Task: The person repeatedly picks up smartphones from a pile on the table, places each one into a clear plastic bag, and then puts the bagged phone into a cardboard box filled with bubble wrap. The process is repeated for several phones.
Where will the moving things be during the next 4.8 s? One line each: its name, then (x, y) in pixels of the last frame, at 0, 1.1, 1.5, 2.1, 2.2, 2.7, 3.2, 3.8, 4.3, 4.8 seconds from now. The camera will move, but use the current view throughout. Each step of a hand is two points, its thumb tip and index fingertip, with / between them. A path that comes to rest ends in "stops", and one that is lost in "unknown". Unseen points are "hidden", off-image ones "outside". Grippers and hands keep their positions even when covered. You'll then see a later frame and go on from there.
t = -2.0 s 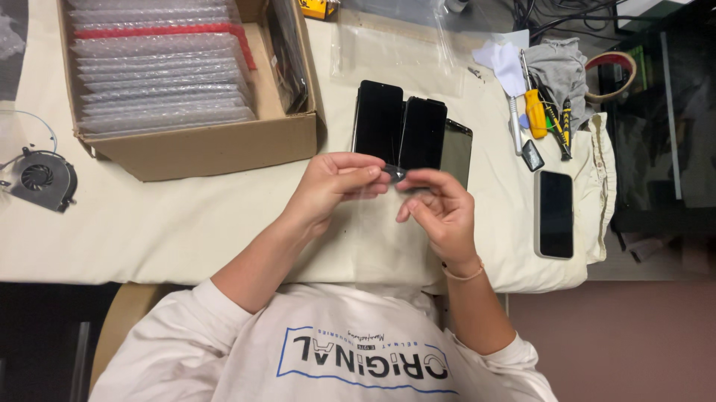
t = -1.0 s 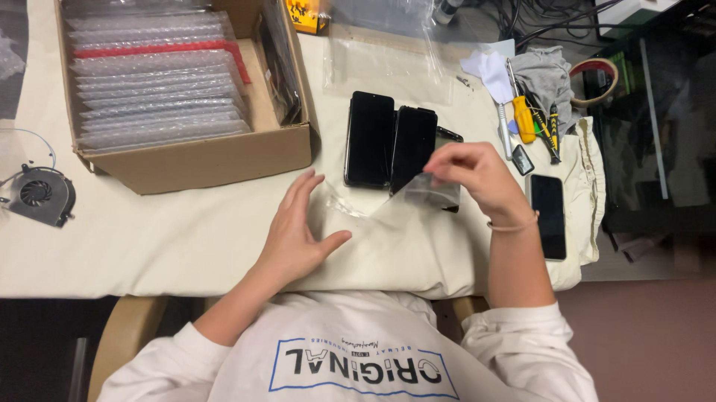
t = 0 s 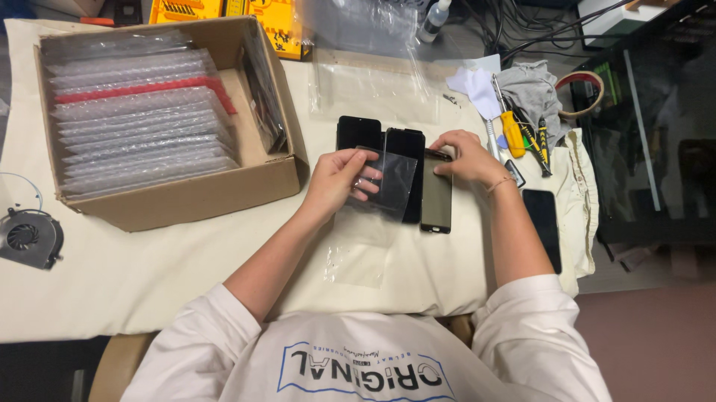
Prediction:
grey phone screen: (437, 192) (435, 131) (419, 163) (386, 192) (385, 187) (376, 200) (383, 225) (370, 243) (361, 241) (358, 233)
clear plastic bag: (367, 218) (364, 229) (358, 232) (364, 223) (365, 221) (366, 218) (380, 222) (380, 225) (365, 203) (363, 228)
left hand: (362, 155)/(376, 156) (379, 180)/(388, 169) (377, 172)/(388, 162) (382, 176)/(384, 155) (378, 172)/(380, 150) (372, 181)/(376, 162) (381, 197)/(390, 182) (368, 232)/(361, 188) (358, 293)/(306, 243) (339, 231)/(345, 218)
right hand: (436, 173)/(431, 149) (475, 118)/(496, 101) (448, 141)/(461, 114) (404, 170)/(394, 147) (403, 177)/(408, 136) (406, 183)/(408, 167) (419, 196)/(423, 177) (387, 232)/(386, 223) (393, 207)/(394, 188) (374, 240)/(374, 218)

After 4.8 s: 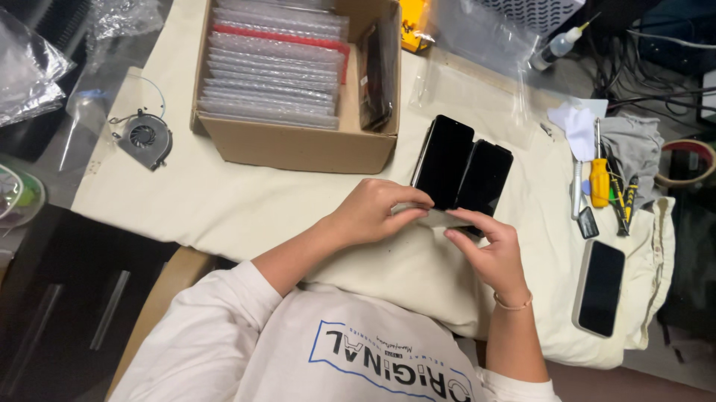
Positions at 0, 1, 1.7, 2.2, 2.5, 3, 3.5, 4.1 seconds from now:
grey phone screen: (439, 220) (378, 74) (373, 105) (363, 90) (359, 85) stops
clear plastic bag: (436, 220) (378, 74) (373, 105) (361, 90) (355, 86) stops
clear plastic bag: hidden hidden hidden hidden (464, 83) (483, 95) (526, 60) (452, 208)
left hand: (422, 213)/(432, 203) (396, 192)/(392, 197) (396, 193)/(392, 198) (400, 197)/(396, 199) (399, 197)/(395, 200) (400, 189)/(401, 190) (434, 156)/(445, 164) (460, 195)/(479, 152)
right hand: (445, 234)/(451, 213) (390, 33)/(386, 32) (372, 47)/(365, 45) (392, 46)/(381, 40) (516, 66)/(517, 57) (553, 110)/(559, 108) (559, 85)/(562, 73) (461, 255)/(457, 264)

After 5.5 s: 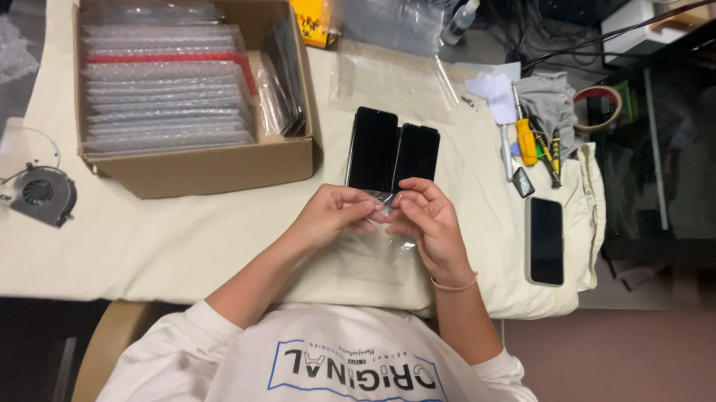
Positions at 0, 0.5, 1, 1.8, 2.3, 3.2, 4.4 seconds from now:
black phone screen with orange flex cable: (416, 160) (424, 178) (486, 128) (428, 159) (417, 171) (398, 171) (384, 177)
clear plastic bag: (378, 240) (370, 207) (372, 205) (367, 212) (369, 165) (356, 154) (362, 162)
left hand: (375, 206)/(383, 206) (368, 165)/(381, 160) (377, 175)/(385, 165) (382, 182)/(387, 165) (385, 174)/(394, 170) (405, 211)/(407, 172) (391, 182)/(405, 170)
right hand: (402, 201)/(402, 184) (425, 182)/(440, 174) (483, 145)/(502, 134) (425, 170)/(443, 150) (459, 179)/(463, 162) (427, 181)/(444, 157) (420, 189)/(435, 169)

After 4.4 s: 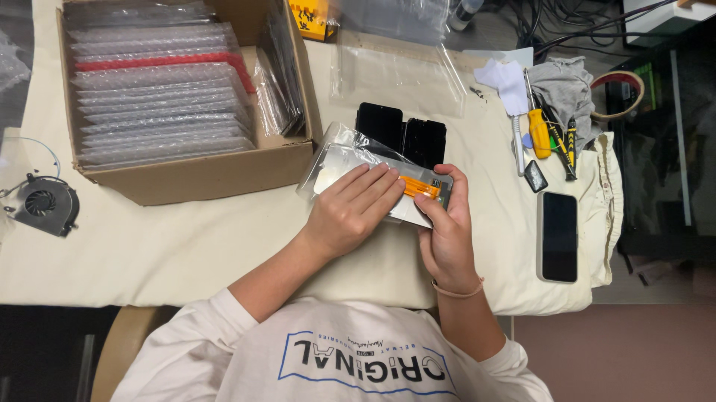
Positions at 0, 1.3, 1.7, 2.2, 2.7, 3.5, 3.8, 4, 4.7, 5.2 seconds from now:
black phone screen with orange flex cable: (386, 185) (375, 220) (381, 229) (373, 231) (376, 225) (348, 223) (383, 197) (388, 203) (357, 191) (327, 195)
clear plastic bag: (364, 170) (372, 226) (382, 231) (378, 233) (369, 217) (345, 225) (383, 199) (388, 205) (357, 192) (327, 195)
left hand: (393, 195)/(408, 181) (376, 202)/(390, 196) (376, 215)/(394, 208) (341, 235)/(331, 194) (361, 268)/(384, 262) (340, 205)/(345, 197) (339, 193)/(342, 160) (341, 187)/(351, 180) (322, 169)/(335, 163) (298, 146)/(312, 148)
right hand: (425, 197)/(440, 174) (396, 201)/(402, 197) (399, 228)/(415, 203) (400, 221)/(397, 224) (388, 211)/(389, 179) (379, 234)/(378, 208) (420, 205)/(423, 196) (422, 203)/(426, 196) (410, 187)/(402, 178) (346, 175)/(338, 175)

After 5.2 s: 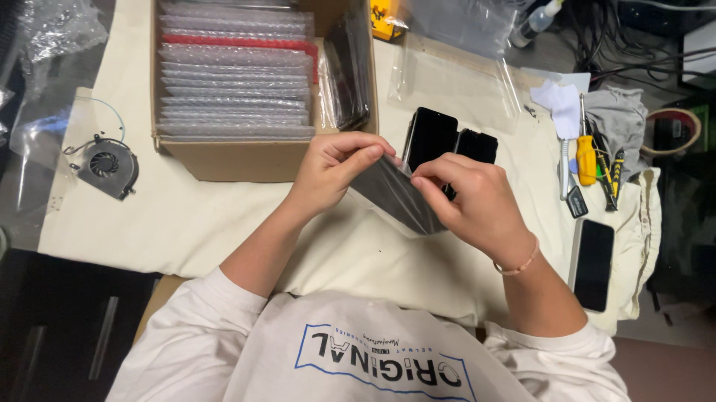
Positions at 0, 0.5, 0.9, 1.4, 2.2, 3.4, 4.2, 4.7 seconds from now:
black phone screen with orange flex cable: (397, 195) (378, 73) (345, 65) (345, 77) stops
clear plastic bag: (397, 195) (378, 73) (345, 65) (345, 77) stops
cracked black phone screen: (474, 152) (474, 152) (474, 152) (474, 152) (474, 152) (474, 152) (474, 152) (473, 176)
clear plastic bag: hidden hidden hidden hidden (478, 82) (447, 226) (448, 261) (425, 226)
left hand: (385, 145)/(398, 149) (275, 111)/(278, 74) (258, 114)/(297, 93) (292, 122)/(330, 114) (411, 180)/(430, 177) (412, 198)/(422, 203) (446, 228)/(465, 183) (419, 182)/(430, 166)
right hand: (421, 178)/(413, 177) (401, 44)/(406, 61) (358, 29)/(364, 51) (361, 39)/(378, 34) (518, 105)/(522, 104) (476, 244)/(489, 219) (434, 245)/(441, 223) (466, 176)/(493, 174)

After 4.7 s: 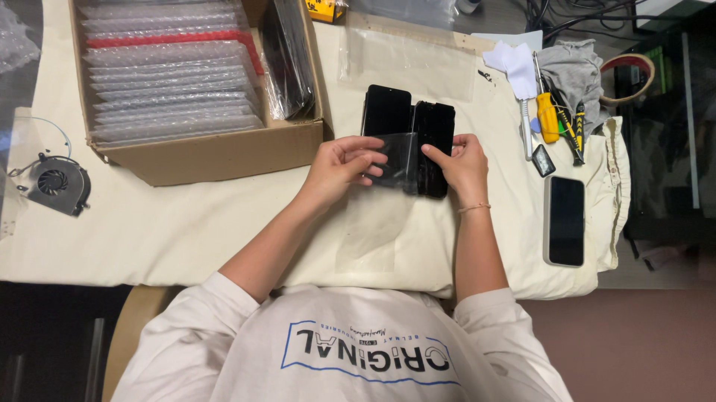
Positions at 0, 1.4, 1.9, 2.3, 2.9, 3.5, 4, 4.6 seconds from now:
cracked black phone screen: (433, 148) (467, 122) (462, 127) (445, 166) (432, 156) (423, 156) (415, 144) (401, 173)
clear plastic bag: (378, 201) (367, 227) (363, 224) (382, 199) (377, 155) (374, 150) (382, 191) (382, 204)
left hand: (372, 159)/(381, 142) (390, 161)/(399, 153) (398, 165)/(404, 151) (391, 167)/(407, 157) (386, 157)/(389, 132) (407, 177)/(404, 148) (387, 158)/(396, 145) (393, 161)/(393, 134)
right hand: (425, 149)/(453, 144) (475, 131)/(494, 113) (470, 139)/(488, 122) (458, 161)/(468, 146) (472, 173)/(481, 140) (461, 175)/(480, 136) (466, 178)/(462, 127) (412, 163)/(418, 154)

